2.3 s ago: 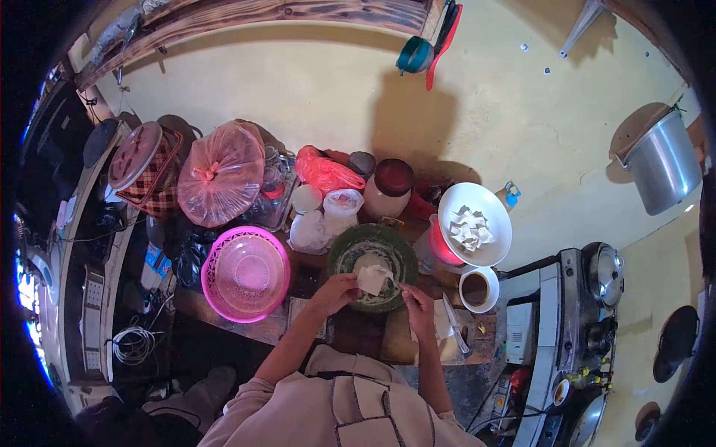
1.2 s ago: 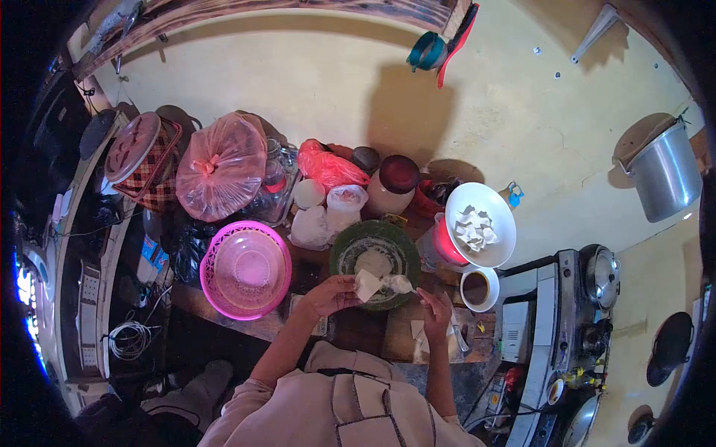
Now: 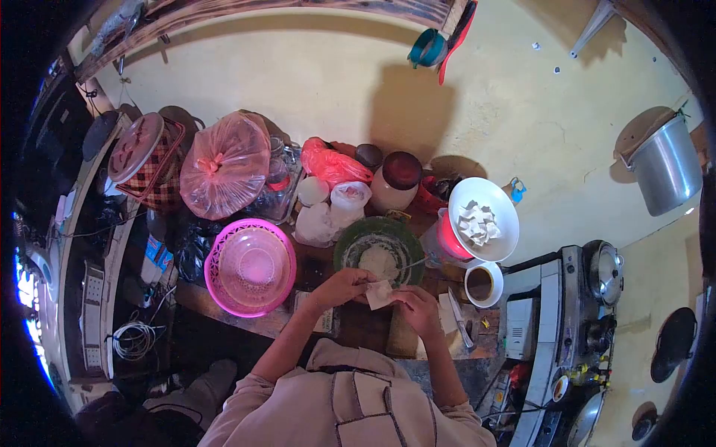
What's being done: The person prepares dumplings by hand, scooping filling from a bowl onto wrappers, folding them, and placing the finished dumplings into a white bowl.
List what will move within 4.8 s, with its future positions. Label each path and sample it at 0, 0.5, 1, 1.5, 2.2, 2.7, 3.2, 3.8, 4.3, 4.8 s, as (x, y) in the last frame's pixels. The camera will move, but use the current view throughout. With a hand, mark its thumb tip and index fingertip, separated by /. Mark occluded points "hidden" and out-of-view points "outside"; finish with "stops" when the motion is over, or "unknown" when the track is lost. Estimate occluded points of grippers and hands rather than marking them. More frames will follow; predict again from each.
square dumpling wrapper: (379, 294) (379, 287) (382, 287) (383, 278) (386, 275) (390, 275) (392, 278) (391, 277) (401, 298) (475, 200)
left hand: (372, 287)/(380, 282) (377, 284)/(379, 263) (381, 289)/(379, 254) (378, 279)/(378, 263) (381, 277)/(378, 268) (379, 279)/(379, 269) (384, 283)/(382, 274) (383, 282)/(383, 273) (365, 300)/(361, 286) (301, 311)/(307, 306)
right hand: (397, 302)/(396, 296) (393, 289)/(395, 285) (401, 297)/(403, 290) (393, 290)/(400, 282) (390, 284)/(396, 277) (395, 284)/(399, 270) (396, 284)/(399, 275) (399, 287)/(404, 278) (410, 298)/(410, 285) (479, 200)/(477, 194)

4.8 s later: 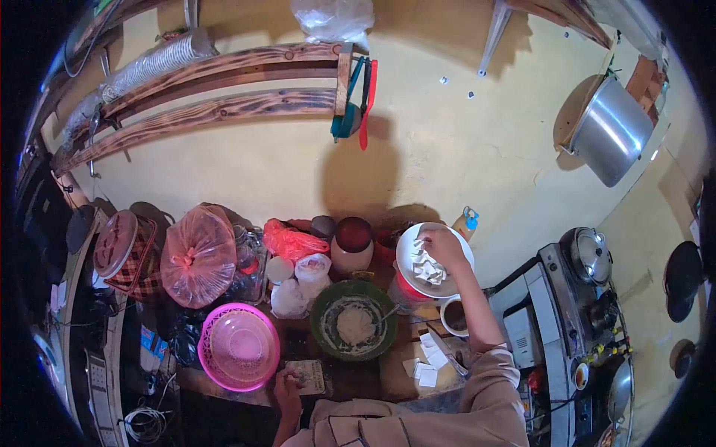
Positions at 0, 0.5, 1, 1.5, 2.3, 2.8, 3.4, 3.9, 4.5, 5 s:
metal spoon: (387, 315) (387, 315) (387, 315) (387, 315) (387, 315) (387, 315) (371, 319) (353, 334) (366, 333) (374, 331)
square dumpling wrapper: (426, 375) (426, 375) (426, 375) (426, 375) (426, 374) (353, 352) (329, 345) (328, 344) (315, 343) (323, 333)
left hand: (289, 377)/(294, 372) (285, 383)/(287, 378) (294, 380)/(297, 376) (293, 384)/(294, 378) (299, 383)/(304, 378) (341, 350)/(345, 349) (320, 342)/(323, 344) (319, 340)/(323, 344) (310, 339)/(307, 343) (314, 331)/(316, 328)
right hand: (424, 244)/(421, 239) (424, 361)/(424, 359) (409, 378)/(415, 361) (421, 378)/(418, 363) (429, 361)/(429, 358) (366, 343)/(367, 342) (378, 320)/(376, 319) (361, 340)/(357, 336) (370, 337)/(372, 335) (388, 330)/(384, 332)

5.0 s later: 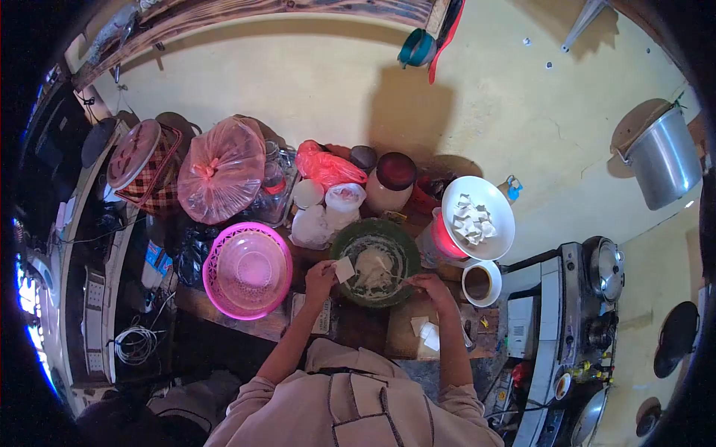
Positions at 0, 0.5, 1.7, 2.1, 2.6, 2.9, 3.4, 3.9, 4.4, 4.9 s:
metal spoon: (397, 278) (398, 277) (383, 289) (399, 289) hidden hidden hidden hidden hidden hidden
square dumpling wrapper: (343, 269) (370, 271) (368, 271) (362, 266) (373, 272) (375, 273) (376, 277) (380, 287) (375, 291) (380, 285)
left hand: (334, 266)/(336, 263) (358, 263)/(362, 263) (351, 268)/(359, 267) (347, 266)/(355, 265) (361, 264)/(370, 266) (364, 265)/(371, 267) (366, 270)/(369, 270) (370, 280)/(373, 279) (367, 279)/(372, 281) (380, 288)/(385, 279)
right hand: (412, 280)/(406, 282) (415, 279)/(409, 281) (393, 322)/(389, 296) (413, 321)/(408, 299) (399, 288)/(394, 281) (390, 285)/(388, 280) (384, 286)/(391, 279) (395, 294)/(395, 284) (395, 299)/(397, 291) (383, 289)/(391, 283)

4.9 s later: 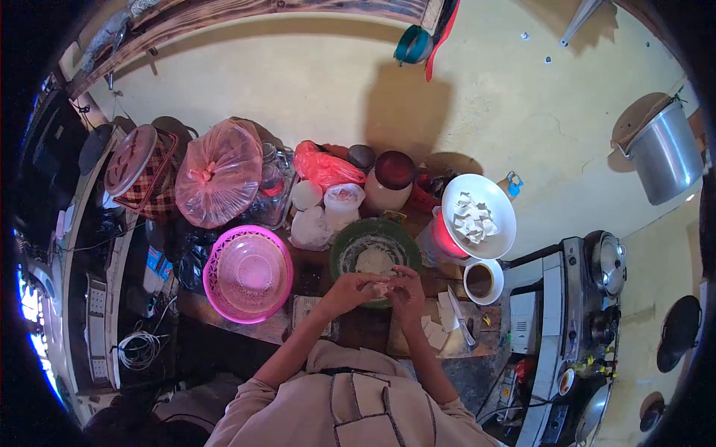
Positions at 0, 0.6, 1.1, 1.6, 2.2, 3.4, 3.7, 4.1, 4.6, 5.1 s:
square dumpling wrapper: (380, 287) (377, 283) (382, 279) (384, 277) (387, 278) (445, 270) (485, 218) hidden hidden hidden
left hand: (381, 290)/(385, 281) (375, 282)/(379, 260) (376, 279)/(383, 268) (377, 280)/(375, 270) (379, 281)/(378, 272) (337, 281)/(343, 280) (300, 299)/(305, 297) (301, 304)/(306, 303) (304, 305)/(309, 305) (312, 311)/(317, 310)
right hand: (384, 291)/(392, 284) (391, 301)/(391, 297) (393, 288)/(399, 280) (390, 288)/(394, 280) (392, 285)/(394, 277) (443, 277)/(445, 266) (488, 221)/(491, 212) (501, 261)/(506, 254) (435, 344)/(445, 329) (439, 335)/(449, 325)

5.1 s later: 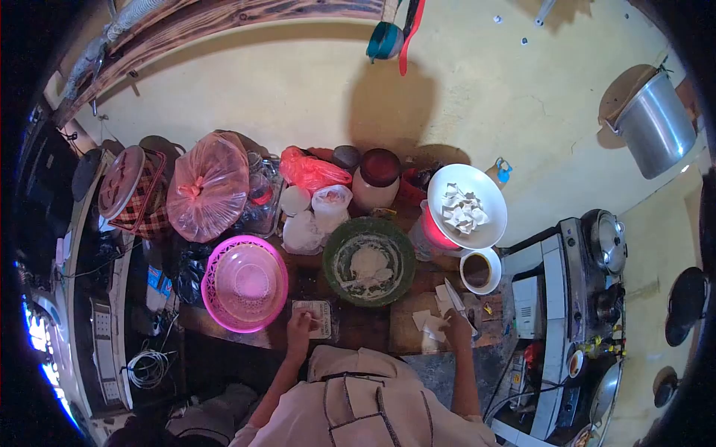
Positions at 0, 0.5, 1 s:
square dumpling wrapper: (436, 325) (334, 294) (336, 286)
left hand: (309, 315)/(314, 313) (335, 301)/(334, 300) (338, 291)/(341, 290)
right hand: (440, 328)/(449, 318) (356, 283)/(354, 274) (391, 265)/(388, 256)

